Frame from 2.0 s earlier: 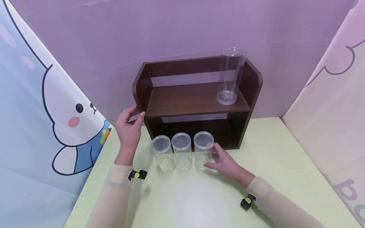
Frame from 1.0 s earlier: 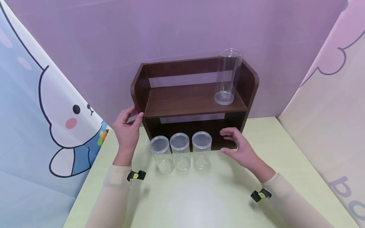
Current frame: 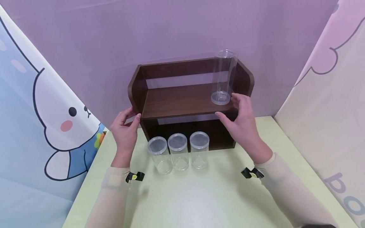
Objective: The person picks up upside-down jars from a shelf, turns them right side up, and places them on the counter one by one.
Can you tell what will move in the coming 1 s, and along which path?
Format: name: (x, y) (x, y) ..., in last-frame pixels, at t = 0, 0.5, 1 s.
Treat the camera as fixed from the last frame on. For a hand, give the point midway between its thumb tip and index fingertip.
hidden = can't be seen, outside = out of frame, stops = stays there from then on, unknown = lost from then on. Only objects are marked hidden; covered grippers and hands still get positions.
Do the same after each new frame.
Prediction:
right hand: (223, 105) (222, 95) (222, 88)

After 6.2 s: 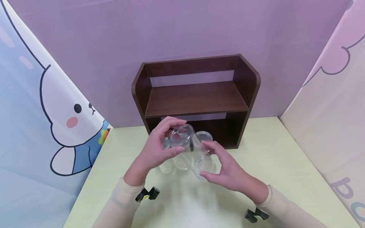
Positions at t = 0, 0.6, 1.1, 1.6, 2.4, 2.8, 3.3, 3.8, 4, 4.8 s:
clear plastic jar with lid: (193, 152) (197, 149) (200, 148) (201, 146) (198, 142) (199, 142) (206, 142) (206, 147) (208, 150) (209, 156)
left hand: (184, 135) (174, 139) (174, 148) (175, 150) (172, 146) (173, 147) (181, 155) (188, 162) (191, 164) (197, 169)
right hand: (200, 159) (207, 154) (210, 150) (213, 144) (223, 138) (224, 137) (227, 132) (220, 132) (217, 133) (212, 140)

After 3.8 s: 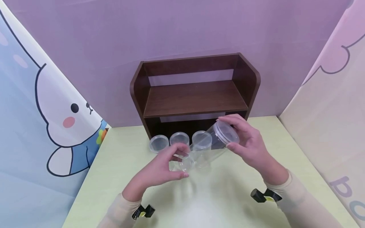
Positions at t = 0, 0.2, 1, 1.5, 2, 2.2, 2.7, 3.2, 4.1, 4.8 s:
clear plastic jar with lid: (206, 148) (208, 150) (209, 156) (211, 157) (223, 157) (226, 156) (229, 151) (231, 149) (226, 147) hidden
left hand: (188, 162) (191, 165) (196, 169) (192, 168) (179, 161) (171, 156) (152, 148) (137, 143) (138, 143) unknown
right hand: (221, 132) (217, 133) (212, 140) (214, 143) (223, 144) (225, 142) (228, 139) (229, 135) (224, 133) unknown

